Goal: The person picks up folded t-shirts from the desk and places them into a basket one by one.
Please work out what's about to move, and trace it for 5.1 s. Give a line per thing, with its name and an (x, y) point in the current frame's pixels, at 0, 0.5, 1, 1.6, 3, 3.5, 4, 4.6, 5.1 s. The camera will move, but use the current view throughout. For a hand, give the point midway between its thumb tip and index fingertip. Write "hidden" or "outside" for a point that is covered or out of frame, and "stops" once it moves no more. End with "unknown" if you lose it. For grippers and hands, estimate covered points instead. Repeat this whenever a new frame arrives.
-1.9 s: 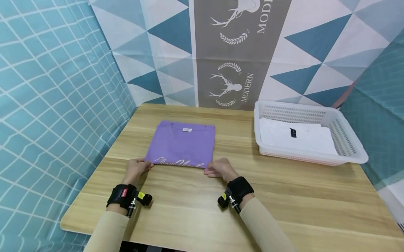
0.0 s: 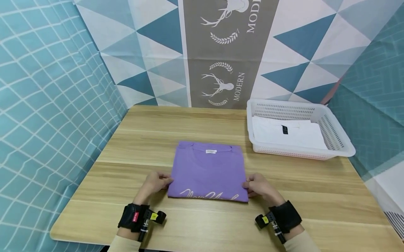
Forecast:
folded purple t-shirt: (209, 172) (217, 176) (217, 176) (217, 175) (217, 173) (222, 169) (231, 164) (251, 154) (271, 147)
left hand: (167, 182) (176, 181) (180, 166) (185, 161) (181, 153) (182, 153) (191, 147) (210, 138) (227, 131)
right hand: (242, 189) (247, 189) (246, 172) (241, 163) (246, 156) (254, 158) (266, 154) (288, 146) (312, 137)

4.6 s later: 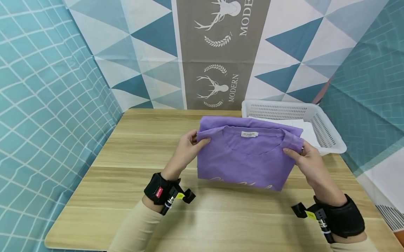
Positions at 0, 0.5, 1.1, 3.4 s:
folded purple t-shirt: (247, 153) (266, 146) (285, 137) (304, 119)
left hand: (206, 139) (223, 131) (239, 122) (268, 108)
right hand: (282, 144) (305, 135) (324, 123) (345, 110)

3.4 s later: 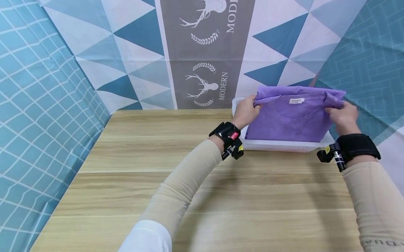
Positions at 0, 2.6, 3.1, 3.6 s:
folded purple t-shirt: (292, 115) (272, 125) stops
left hand: (257, 105) (250, 134) (252, 128) unknown
right hand: (332, 106) (307, 138) (317, 133) unknown

